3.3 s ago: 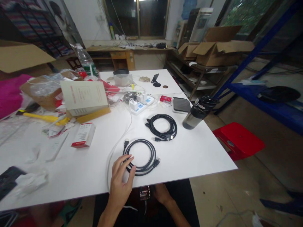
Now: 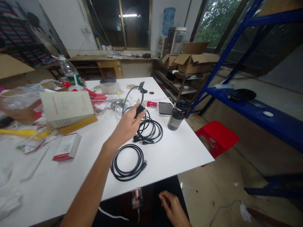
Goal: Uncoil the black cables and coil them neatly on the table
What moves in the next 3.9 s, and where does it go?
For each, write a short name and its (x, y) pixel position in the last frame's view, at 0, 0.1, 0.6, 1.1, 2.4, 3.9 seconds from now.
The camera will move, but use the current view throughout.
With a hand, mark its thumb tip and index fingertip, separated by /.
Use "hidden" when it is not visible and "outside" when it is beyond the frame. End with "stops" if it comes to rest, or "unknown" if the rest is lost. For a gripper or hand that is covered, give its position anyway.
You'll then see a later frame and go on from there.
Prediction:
black HDMI cable: (140, 113) (137, 111) (96, 66) (99, 114) (150, 197) (132, 169)
left hand: (146, 108)/(146, 103) (136, 97)/(140, 89) (83, 81)/(113, 58) (74, 159)/(103, 140) (66, 185)/(73, 179) (128, 198)/(139, 194)
right hand: (160, 195)/(159, 201) (159, 195)/(157, 201) (157, 197)/(153, 199) (152, 130)/(155, 131) (233, 170)/(230, 170) (143, 170)/(133, 167)

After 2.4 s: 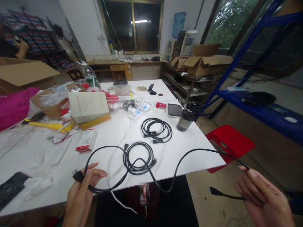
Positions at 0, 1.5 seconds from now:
black HDMI cable: (163, 186) (147, 161)
left hand: (93, 168)/(95, 165) (142, 186)/(152, 184)
right hand: (246, 169)/(243, 170) (159, 160)/(148, 158)

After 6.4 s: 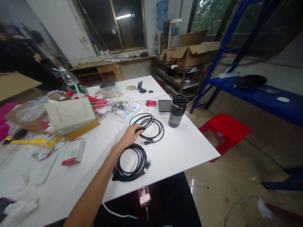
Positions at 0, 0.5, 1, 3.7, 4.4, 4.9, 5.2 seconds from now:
black HDMI cable: (143, 124) (128, 114) (131, 164) (118, 210) (142, 181) (134, 173) (127, 165)
left hand: (144, 130)/(143, 129) (116, 123)/(118, 123) (117, 181)/(123, 171) (101, 181)/(119, 171) (161, 213)/(160, 178) (119, 184)/(132, 174) (115, 177)/(125, 174)

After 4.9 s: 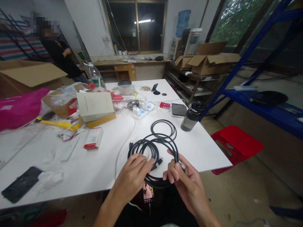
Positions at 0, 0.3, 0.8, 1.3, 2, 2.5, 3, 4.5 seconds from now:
black HDMI cable: (159, 161) (147, 155) (143, 156) hidden hidden hidden hidden hidden
black HDMI cable: (164, 131) (164, 131) (164, 131) (163, 130) (184, 154) (188, 160) (163, 164) (195, 152)
left hand: (145, 168)/(156, 162) (136, 164)/(144, 163) (136, 169)/(141, 164) (141, 170)/(141, 161) (140, 169)/(140, 160) (160, 185)/(158, 167) (165, 184)/(167, 177) (113, 163)/(115, 159)
right hand: (175, 164)/(168, 153) (160, 146)/(159, 141) (152, 148)/(151, 144) (163, 140)/(160, 136) (175, 162)/(178, 164) (196, 175)/(190, 176) (169, 184)/(163, 170) unknown

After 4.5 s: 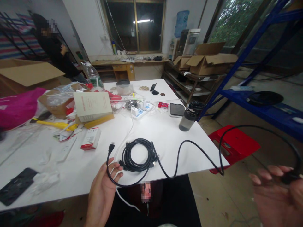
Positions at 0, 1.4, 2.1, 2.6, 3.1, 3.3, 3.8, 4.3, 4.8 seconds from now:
black HDMI cable: (192, 151) (139, 163) (139, 149) (138, 149) (150, 146) (158, 133) (161, 125) stops
coiled black cable bundle: (139, 155) (139, 155) (138, 153) (138, 153) (149, 150) (157, 136) (159, 128) stops
left hand: (109, 164)/(112, 159) (119, 155)/(122, 173) (132, 153)/(128, 149) (131, 155)/(124, 147) (129, 156)/(124, 148) (129, 156)/(127, 149) (131, 156)/(129, 150) stops

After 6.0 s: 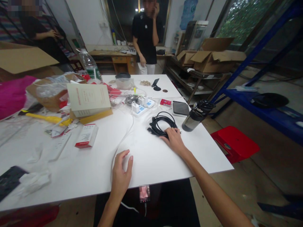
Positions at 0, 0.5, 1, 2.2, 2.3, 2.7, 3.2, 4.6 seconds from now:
black HDMI cable: (164, 123) (161, 115) (187, 85) (162, 159) (164, 156) (163, 162) (174, 163) (156, 152)
left hand: (131, 157)/(129, 152) (130, 158)/(129, 153) (133, 161)/(132, 154) (156, 184)/(158, 186) (143, 178)/(147, 179) (72, 170)/(76, 170) (86, 168)/(89, 169) (142, 163)/(139, 155)
right hand: (161, 136)/(164, 134) (154, 121)/(162, 118) (208, 79)/(199, 93) (169, 170)/(160, 174) (177, 167)/(166, 169) (247, 167)/(237, 173) (278, 172)/(267, 176) (156, 170)/(156, 162)

